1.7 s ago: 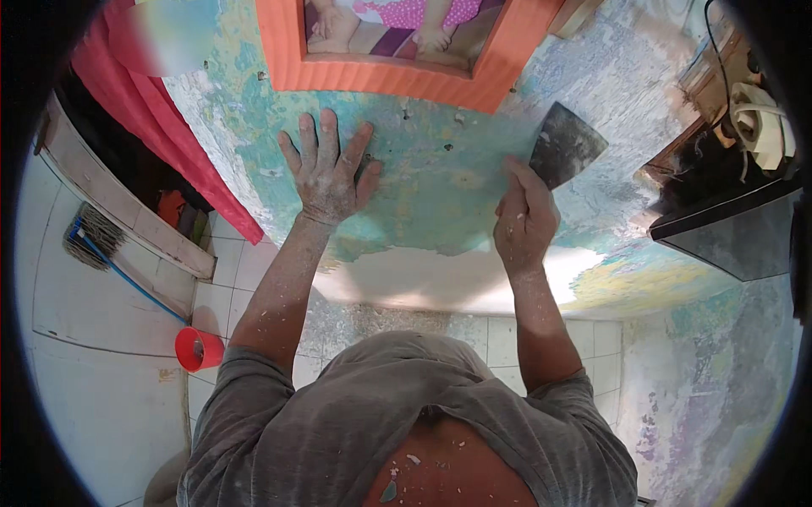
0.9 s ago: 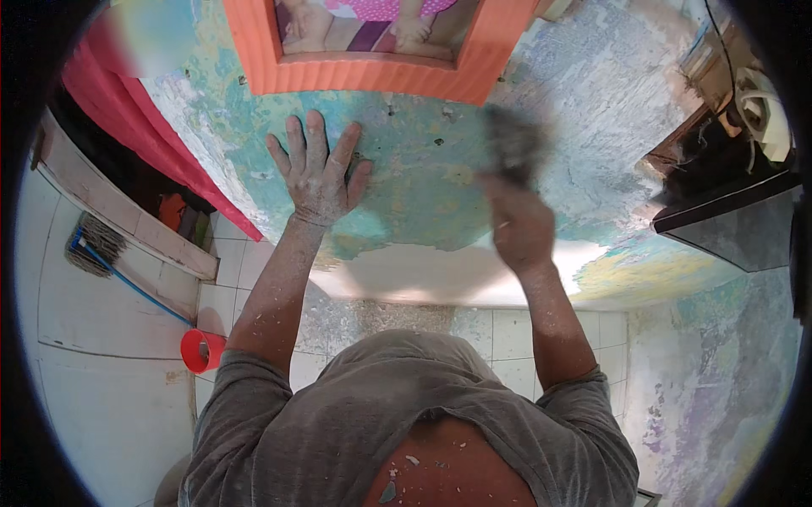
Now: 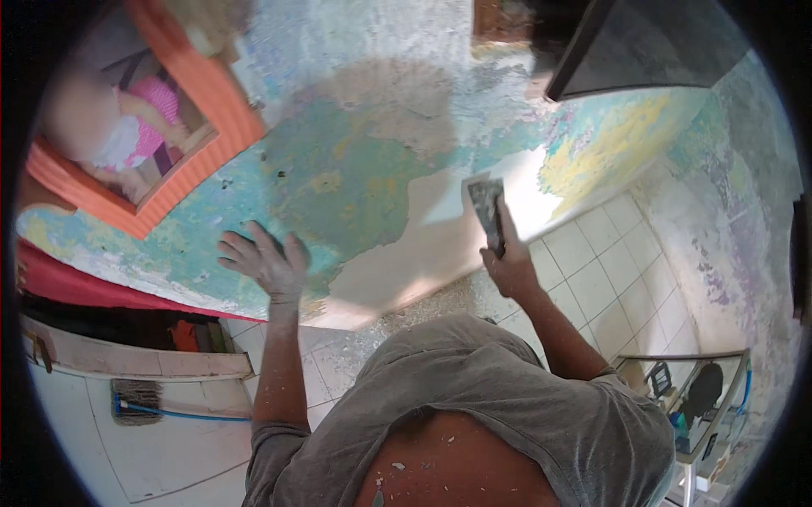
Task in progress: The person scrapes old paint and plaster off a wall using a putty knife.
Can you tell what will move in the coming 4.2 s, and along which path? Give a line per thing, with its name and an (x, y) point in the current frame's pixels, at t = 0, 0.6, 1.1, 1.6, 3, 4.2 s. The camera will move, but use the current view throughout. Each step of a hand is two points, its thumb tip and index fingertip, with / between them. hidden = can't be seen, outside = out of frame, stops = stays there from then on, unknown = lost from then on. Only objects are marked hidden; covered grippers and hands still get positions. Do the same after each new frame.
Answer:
metal putty knife: (488, 214) (499, 196) (500, 189) (485, 200) (506, 168) (504, 172)
left hand: (296, 234)/(263, 214) (372, 183)/(376, 158) (372, 183)/(377, 158) (376, 182)/(381, 159) (424, 192)/(396, 170) (486, 176)/(500, 171)
right hand: (487, 244)/(504, 199) (493, 203)/(504, 182) (498, 192)/(510, 174) (484, 204)/(493, 184) (520, 191)/(514, 181) (537, 183)/(508, 175)

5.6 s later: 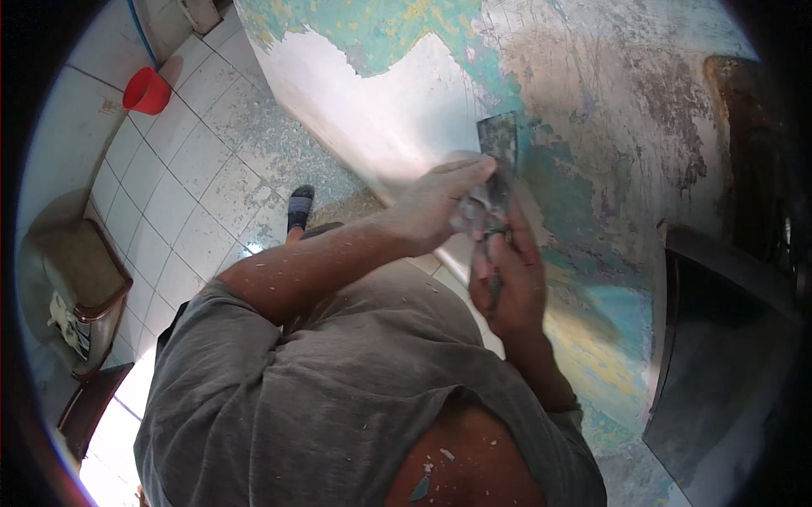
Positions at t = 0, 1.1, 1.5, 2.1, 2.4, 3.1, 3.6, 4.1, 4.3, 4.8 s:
metal putty knife: (499, 185) (468, 150) (457, 146) (472, 144) (483, 176) (511, 200) (513, 208) (505, 182) (503, 201) (503, 182)
left hand: (485, 165)/(496, 186) (455, 137)/(478, 161) (448, 131)/(468, 151) (454, 126)/(470, 144) (384, 7)/outside (421, 34)/(390, 4) (500, 170)/(517, 185) (488, 159)/(507, 177) (490, 169)/(507, 186) (481, 149)/(501, 167)
right hand: (491, 248)/(493, 202) (472, 211)/(477, 163) (463, 210)/(466, 163) (471, 198)/(470, 151) (479, 223)/(479, 178) (508, 247)/(502, 206) (510, 250)/(503, 209) (496, 240)/(498, 196) (495, 247)/(493, 201) (494, 228)/(488, 184)

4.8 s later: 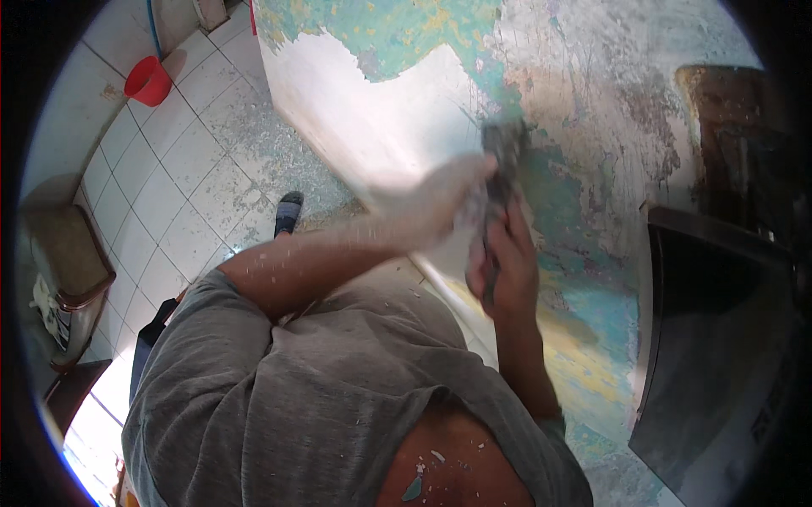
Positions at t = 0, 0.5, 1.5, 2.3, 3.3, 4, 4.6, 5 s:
metal putty knife: (500, 185) (501, 181) (522, 191) (501, 166) (493, 165) (484, 153) (485, 154) (473, 134)
left hand: (481, 154)/(498, 172) (493, 155)/(503, 170) (516, 163)/(526, 183) (489, 140)/(504, 161) (481, 136)/(497, 156) (475, 126)/(492, 144) (473, 125)/(491, 142) (466, 111)/(482, 130)
right hand: (491, 225)/(486, 187) (502, 224)/(495, 188) (515, 228)/(510, 193) (498, 211)/(499, 173) (478, 211)/(484, 166) (477, 201)/(484, 157) (472, 196)/(475, 156) (465, 179)/(466, 141)

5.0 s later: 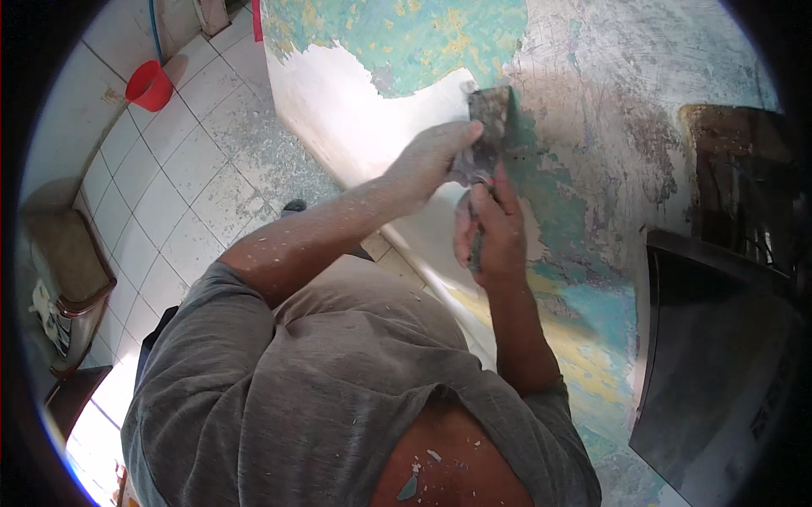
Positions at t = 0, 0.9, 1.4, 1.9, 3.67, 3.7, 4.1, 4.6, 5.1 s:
metal putty knife: (483, 153) (489, 169) (464, 143) (481, 164) (496, 227) (500, 235) (512, 256) (536, 237) (535, 213)
left hand: (478, 132)/(491, 148) (471, 132)/(487, 148) (461, 118)/(479, 134) (476, 136)/(485, 153) (492, 109)/(485, 60) (497, 146)/(503, 103) (520, 52)/outside (517, 217)/(519, 220) (527, 188)/(528, 201)
right hand: (478, 198)/(477, 159) (473, 201)/(477, 156) (458, 178)/(468, 141) (468, 201)/(462, 168) (484, 278)/(491, 237) (487, 282)/(495, 243) (502, 298)/(507, 263) (527, 273)/(521, 236) (523, 238)/(513, 208)

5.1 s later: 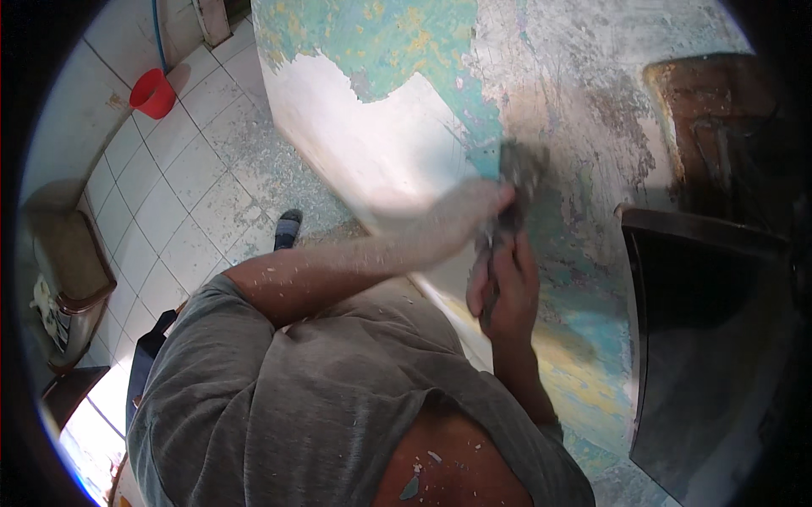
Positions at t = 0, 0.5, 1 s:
metal putty knife: (513, 210) (485, 191) (483, 201)
left hand: (502, 183)/(507, 199) (475, 178)/(487, 192) (474, 175)/(486, 201)
right hand: (500, 237)/(490, 207) (478, 236)/(480, 197) (480, 237)/(475, 201)

